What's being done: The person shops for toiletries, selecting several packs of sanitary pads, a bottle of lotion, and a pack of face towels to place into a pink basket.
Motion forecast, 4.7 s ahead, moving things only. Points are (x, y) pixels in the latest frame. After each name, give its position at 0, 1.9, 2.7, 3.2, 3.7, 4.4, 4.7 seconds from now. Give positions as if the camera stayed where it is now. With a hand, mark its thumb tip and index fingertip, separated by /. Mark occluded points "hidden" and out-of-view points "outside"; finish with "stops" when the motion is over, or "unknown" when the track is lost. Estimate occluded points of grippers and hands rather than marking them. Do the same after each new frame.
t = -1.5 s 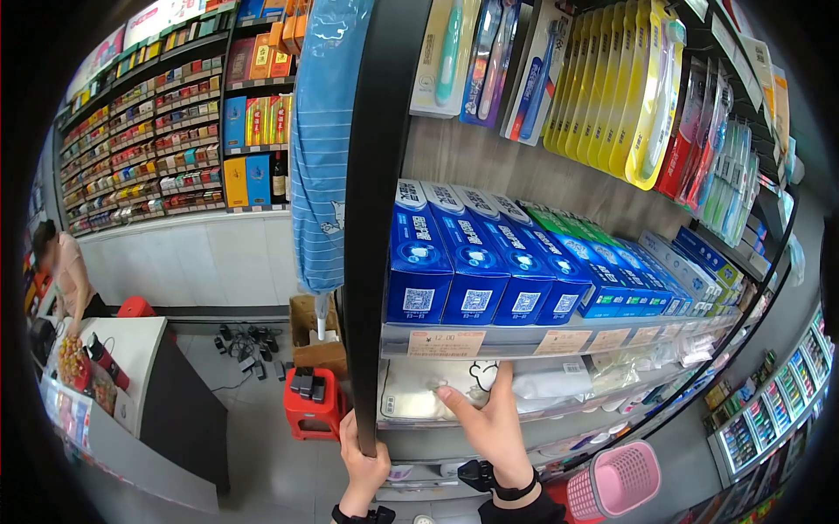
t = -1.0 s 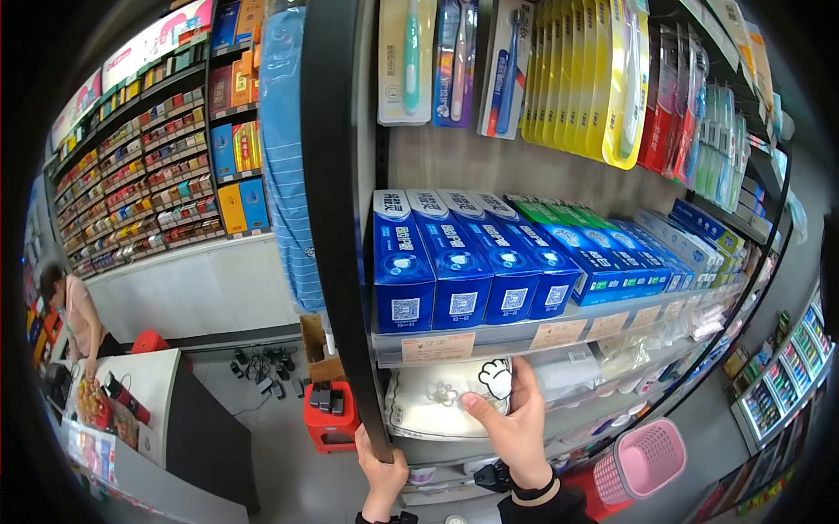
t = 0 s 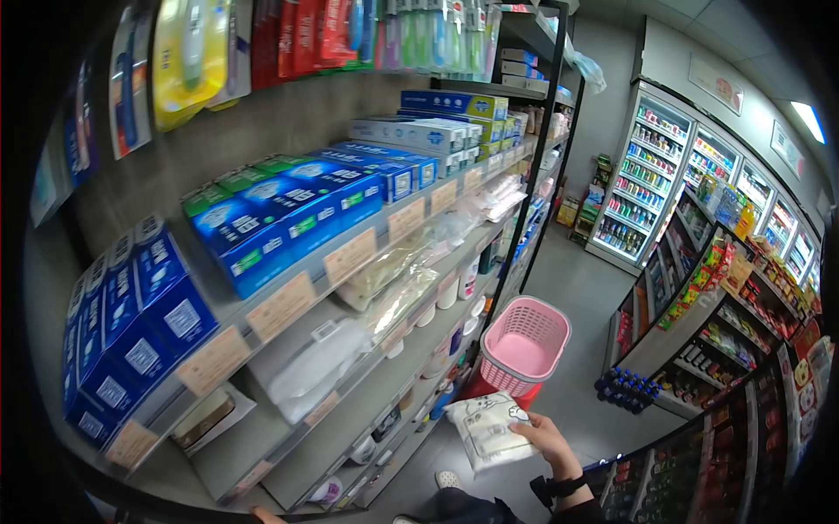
white towel pack with paw print: (492, 430) (531, 338) (531, 338) hidden hidden hidden hidden
frosted white towel pack: (312, 359) (312, 359) (312, 359) (301, 366) (462, 398) (527, 329) (520, 335)

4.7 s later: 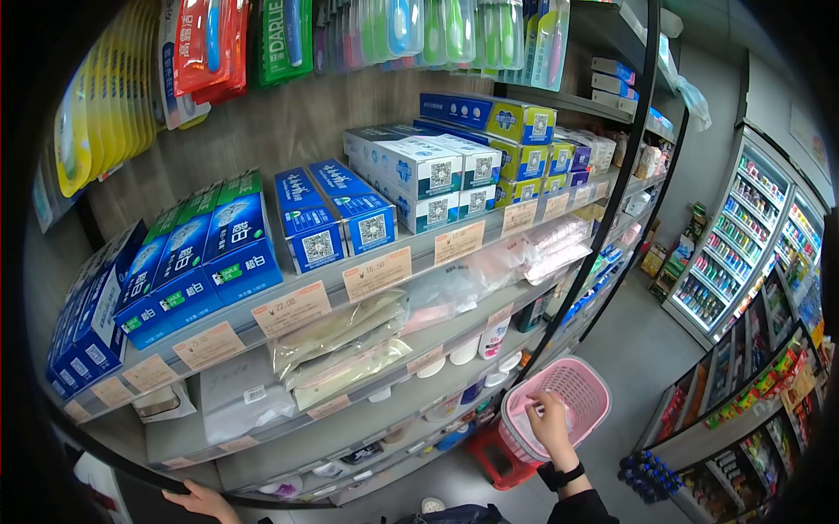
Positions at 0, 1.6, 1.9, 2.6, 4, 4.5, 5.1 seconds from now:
light blue towel pack: (443, 290) hidden hidden (561, 377) stops
pink towel pack in glossy wrap: (557, 244) (557, 244) (557, 244) (557, 244) (533, 257) (529, 258) (558, 257)

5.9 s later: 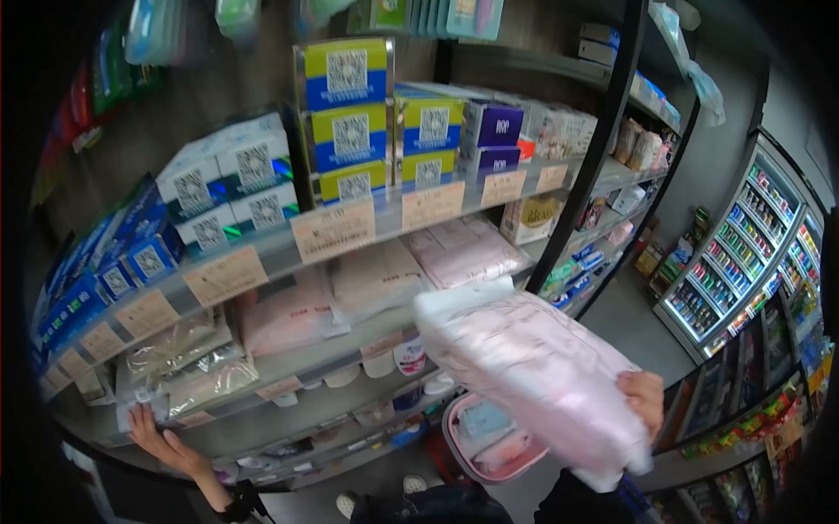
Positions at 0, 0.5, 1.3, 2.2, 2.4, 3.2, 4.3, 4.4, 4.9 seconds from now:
pink towel pack in glossy wrap: (537, 373) (548, 403) (517, 418) stops
wide white bottle with blue label: hidden (454, 370) (451, 373) (454, 383) (460, 393) (489, 439) hidden hidden hidden
right hand: (613, 412)/(628, 402) (563, 410)/(570, 390) (450, 385)/(470, 370) (455, 387)/(457, 385) (470, 405)/(467, 403) (507, 451)/(511, 448) (403, 395)/(410, 373) (405, 392)/(412, 372) (419, 408)/(428, 387)

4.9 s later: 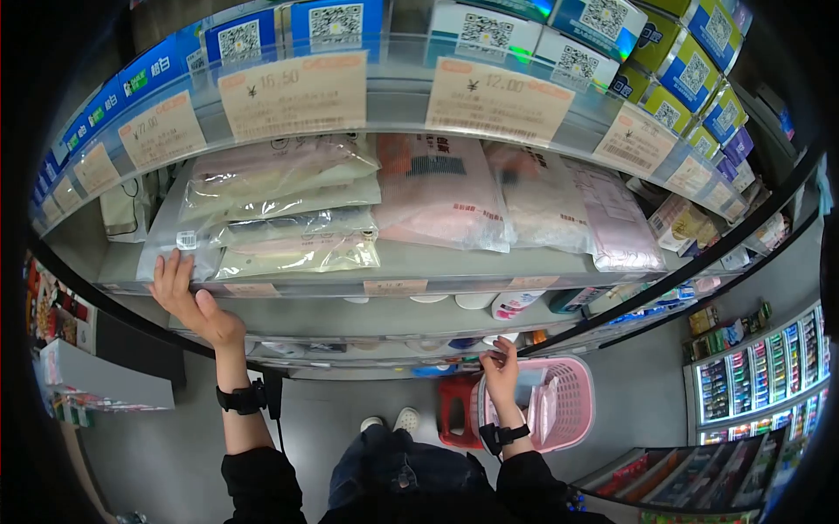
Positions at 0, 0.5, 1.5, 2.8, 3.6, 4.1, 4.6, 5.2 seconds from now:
white and pink shampoo bottle with blue cap: (514, 304) (519, 301) (542, 303) (500, 404) hidden hidden (498, 407) (498, 407)
white pump bottle: (473, 301) (473, 301) (473, 301) (473, 301) (482, 300) (517, 322) (552, 393) (514, 381)
right hand: (482, 356)/(500, 339) (493, 307)/(554, 289) (511, 307)/(546, 298) (506, 388)/(510, 380) (489, 292)/(523, 257) (521, 335)/(563, 318) (551, 394)/(575, 383) (530, 371)/(539, 368)

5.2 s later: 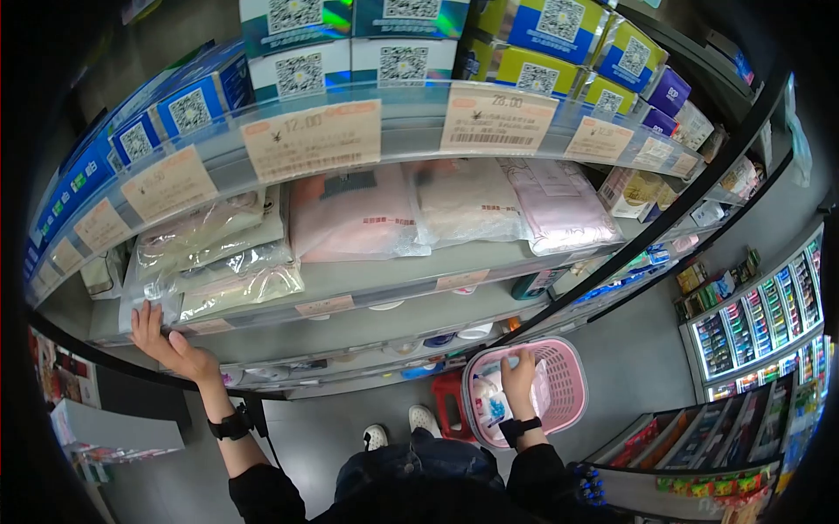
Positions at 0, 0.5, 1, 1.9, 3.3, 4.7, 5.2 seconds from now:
white lotion bottle with white cap: (385, 305) (385, 305) (385, 305) (385, 305) hidden (391, 317) (572, 370)
right hand: (506, 360)/(514, 356) (423, 290)/(427, 268) (436, 303)/(449, 277) (378, 301)/(388, 275) (541, 398)/(554, 380) (397, 331)/(423, 303) (559, 371)/(582, 367)

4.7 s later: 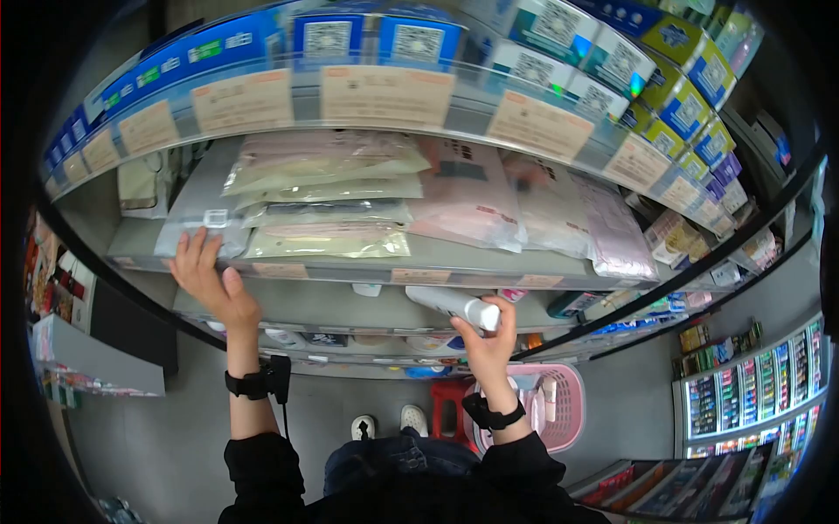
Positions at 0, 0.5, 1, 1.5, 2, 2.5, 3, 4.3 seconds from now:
white lotion bottle with white cap: (454, 305) (590, 389) (556, 394) stops
white bottle with yellow cap: (367, 290) (367, 290) (367, 290) (367, 290) (367, 290) (367, 290) (367, 290) (463, 319)
right hand: (454, 320)/(485, 298) (579, 388)/(599, 388) (560, 408)/(568, 404) (475, 340)/(478, 333) (411, 265)/(415, 251) (417, 261)/(417, 243) (417, 259)/(417, 240) (476, 335)/(506, 310)

